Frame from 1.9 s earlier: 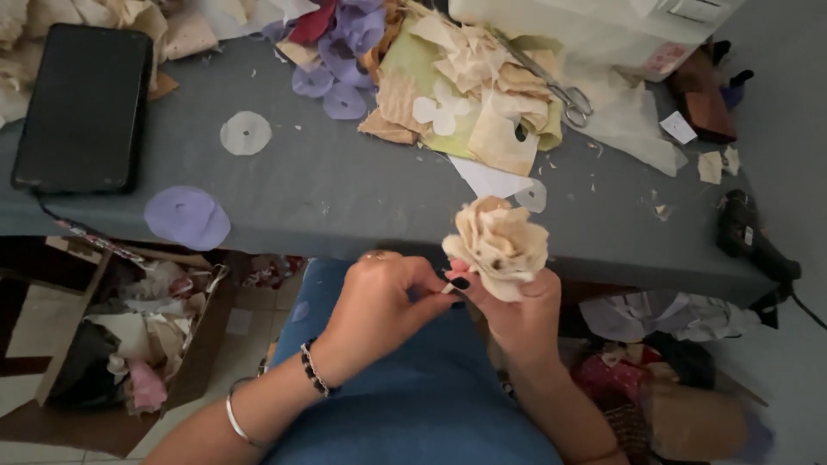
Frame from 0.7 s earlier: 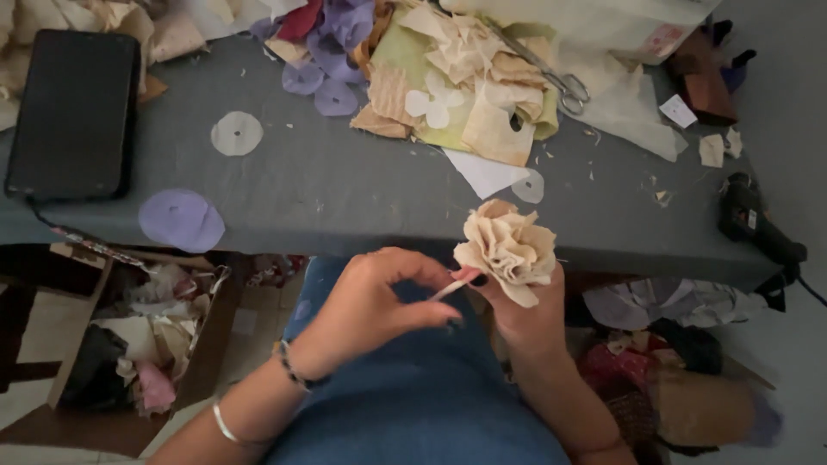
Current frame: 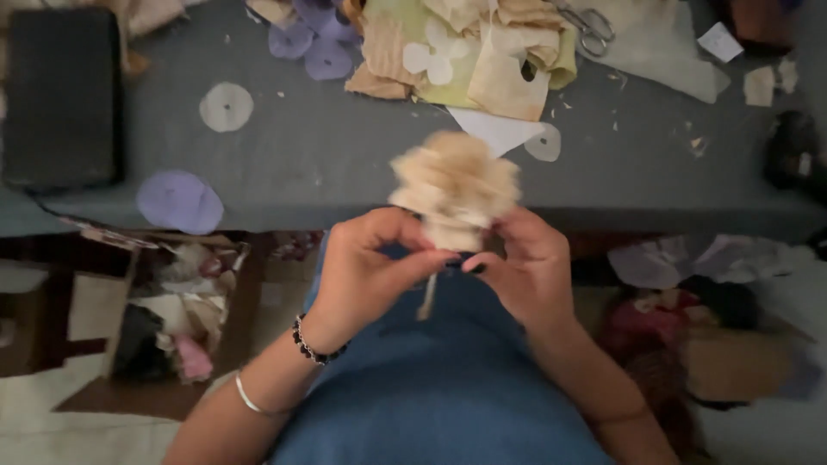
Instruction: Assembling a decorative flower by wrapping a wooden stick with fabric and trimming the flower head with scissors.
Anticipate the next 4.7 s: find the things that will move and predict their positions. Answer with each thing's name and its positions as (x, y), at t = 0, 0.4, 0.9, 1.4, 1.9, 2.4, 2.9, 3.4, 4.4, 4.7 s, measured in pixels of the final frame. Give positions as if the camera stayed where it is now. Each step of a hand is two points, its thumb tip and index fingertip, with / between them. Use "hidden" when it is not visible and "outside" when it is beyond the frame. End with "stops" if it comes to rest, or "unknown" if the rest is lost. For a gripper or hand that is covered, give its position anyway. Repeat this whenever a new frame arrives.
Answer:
beige fabric flower on a wrapped stick: (454, 194) (311, 190) (346, 181) (330, 204) (372, 193) (383, 200) (385, 208) (424, 185) (499, 220) (484, 217)
left hand: (453, 263)/(434, 248) (423, 243)/(402, 233) (428, 262)/(431, 246) (429, 263)/(408, 251) (427, 266)/(429, 260) (428, 261)/(413, 255) (418, 284)/(424, 270) (423, 268)/(420, 256) (431, 294)/(449, 286) (446, 268)/(441, 261)
right hand: (452, 262)/(474, 226) (428, 264)/(435, 248) (431, 278)/(430, 268) (419, 270)/(425, 264) (414, 283)/(422, 273) (413, 269)/(425, 269) (421, 290)/(424, 284) (449, 265)/(451, 236) (454, 259)/(455, 242) (449, 245)/(454, 230)

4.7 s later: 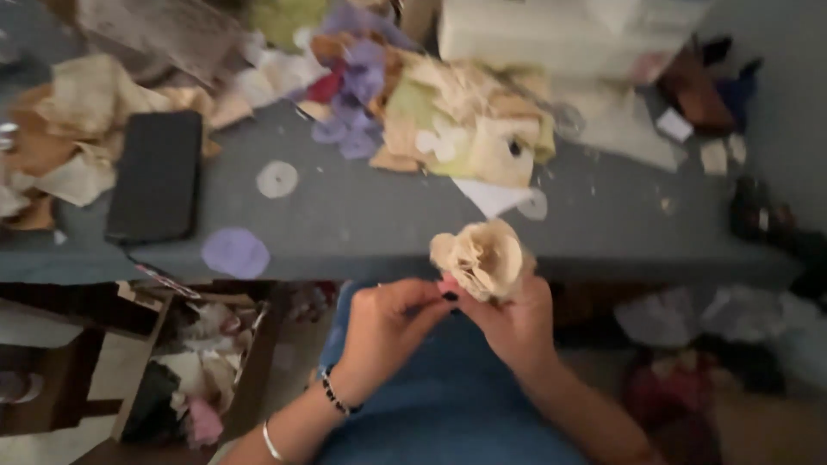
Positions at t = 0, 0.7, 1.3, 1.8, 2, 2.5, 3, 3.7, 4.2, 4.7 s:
beige fabric flower on a wrapped stick: (482, 261) (465, 275) (456, 287) (460, 302) (463, 305) (443, 228) (295, 124) (246, 124) (204, 139) (196, 81)
left hand: (451, 307)/(447, 301) (458, 316)/(448, 316) (440, 321)/(455, 322) (435, 308)/(433, 299) (447, 324)/(434, 306) (461, 297)/(466, 289) (409, 197)/(391, 204) (420, 215)/(414, 210) (405, 228)/(387, 193) (391, 210)/(396, 200)
right hand: (453, 285)/(457, 273) (457, 298)/(473, 292) (455, 306)/(463, 306) (463, 309)/(459, 285) (461, 313)/(473, 323) (497, 283)/(485, 263) (460, 261)/(448, 243) (449, 243)/(439, 231) (432, 246)/(419, 237) (435, 245)/(415, 233)

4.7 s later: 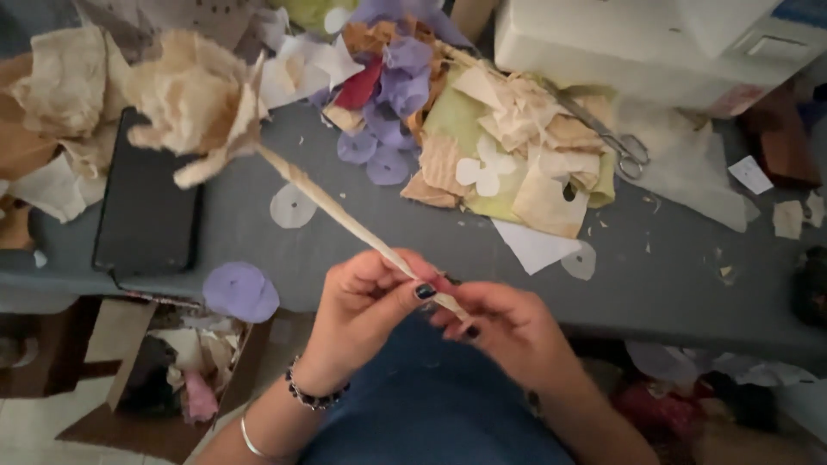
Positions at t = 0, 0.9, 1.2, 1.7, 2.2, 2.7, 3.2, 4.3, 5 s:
beige fabric flower on a wrapped stick: (202, 110) (245, 175) (265, 229) (238, 366) (345, 237) (315, 236) (168, 292) (397, 164) (381, 201)
left hand: (425, 288)/(432, 274) (400, 288)/(409, 283) (398, 326)/(409, 322) (420, 394)/(423, 402) (412, 388)/(428, 302) (363, 329)/(393, 366) (329, 355)/(352, 365) (447, 414)/(456, 300) (413, 314)/(445, 302)
right hand: (468, 325)/(444, 296) (471, 344)/(451, 341) (499, 379)/(523, 409) (458, 382)/(467, 361) (458, 388)/(439, 402) (467, 391)/(488, 429) (465, 402)/(486, 382) (477, 396)/(469, 419) (474, 383)/(490, 426)

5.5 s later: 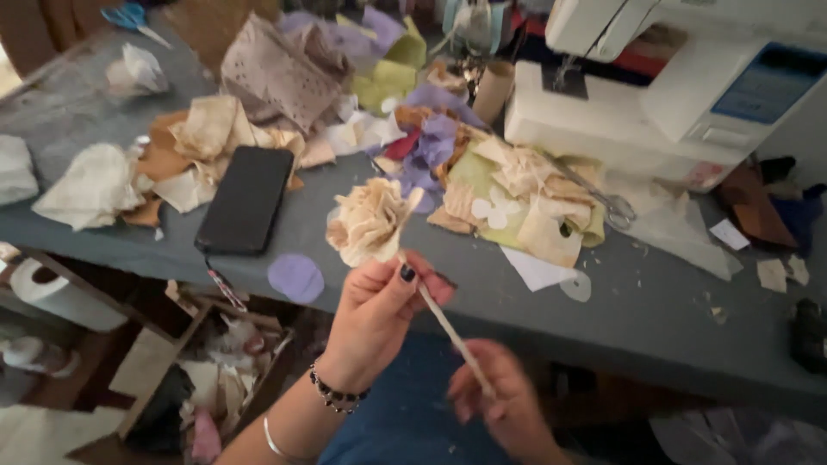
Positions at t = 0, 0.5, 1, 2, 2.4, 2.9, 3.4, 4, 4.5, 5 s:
beige fabric flower on a wrapped stick: (371, 225) (379, 225) (309, 217) (262, 364) (343, 255) (345, 210) (389, 170) (462, 169) (539, 247) (531, 275)
left hand: (411, 269)/(428, 274) (405, 288)/(420, 293) (362, 252)/(370, 258) (348, 350)/(359, 378) (380, 284)/(425, 229) (493, 330)/(492, 299) (475, 348)/(484, 348) (469, 356)/(492, 343) (469, 381)/(483, 377) (473, 391)/(457, 381)
right hand: (491, 379)/(458, 356) (483, 408)/(489, 434) (511, 403)/(525, 382) (489, 427)/(492, 451) (493, 376)/(487, 408) (500, 360)/(486, 344) (488, 374)/(497, 398) (488, 369)/(470, 386) (509, 299)/(493, 290) (513, 298)/(507, 293)

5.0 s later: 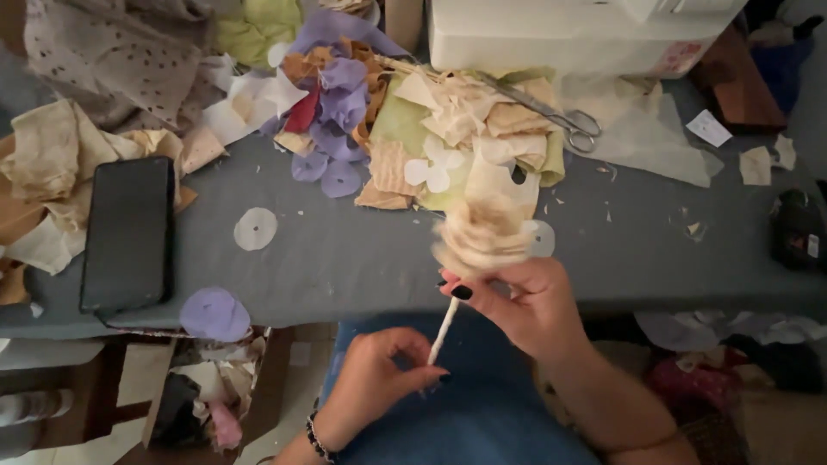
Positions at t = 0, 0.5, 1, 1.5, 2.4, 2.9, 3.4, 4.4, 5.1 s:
beige fabric flower on a wrapped stick: (483, 242) (564, 277) (569, 291) (579, 302) (514, 312) (522, 347) (501, 406) (473, 407) (475, 412)
left hand: (447, 372)/(428, 365) (446, 368)/(475, 368) (453, 362)/(460, 361) (461, 370)/(444, 361) (458, 349)/(458, 344) (491, 352)/(499, 345) (476, 378)/(481, 376) (460, 378)/(470, 372) (466, 384)/(475, 379)
right hand: (460, 289)/(454, 281) (517, 315)/(512, 306) (584, 278)/(567, 279) (548, 315)/(538, 306) (509, 325)/(509, 294) (522, 364)/(512, 343) (505, 390)/(491, 386) (506, 386)/(498, 369) (513, 377)/(510, 363)

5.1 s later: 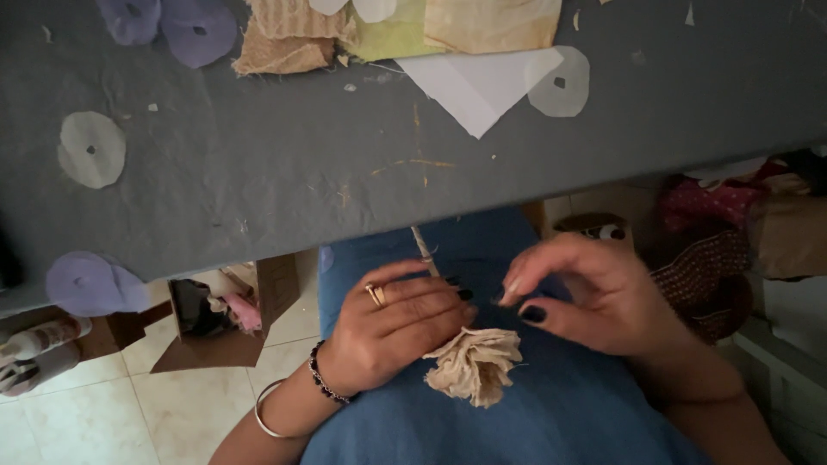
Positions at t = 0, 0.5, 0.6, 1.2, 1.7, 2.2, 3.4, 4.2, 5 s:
beige fabric flower on a wrapped stick: (473, 363) (483, 373) (484, 373) (492, 370) (488, 363) (406, 261) (398, 264) (398, 289) (396, 271)
left hand: (459, 327)/(471, 315) (466, 335)/(474, 326) (465, 335)/(475, 328) (468, 337)/(473, 332) (458, 339)/(464, 329) (404, 270)/(398, 281) (396, 270)/(387, 297) (415, 292)/(405, 289) (414, 280)/(405, 273)
right hand: (524, 308)/(518, 291) (509, 342)/(475, 311) (507, 337)/(475, 306) (486, 331)/(464, 308) (511, 313)/(481, 304) (492, 315)/(494, 302) (411, 320)/(424, 311) (430, 333)/(449, 321) (426, 295)/(438, 313)

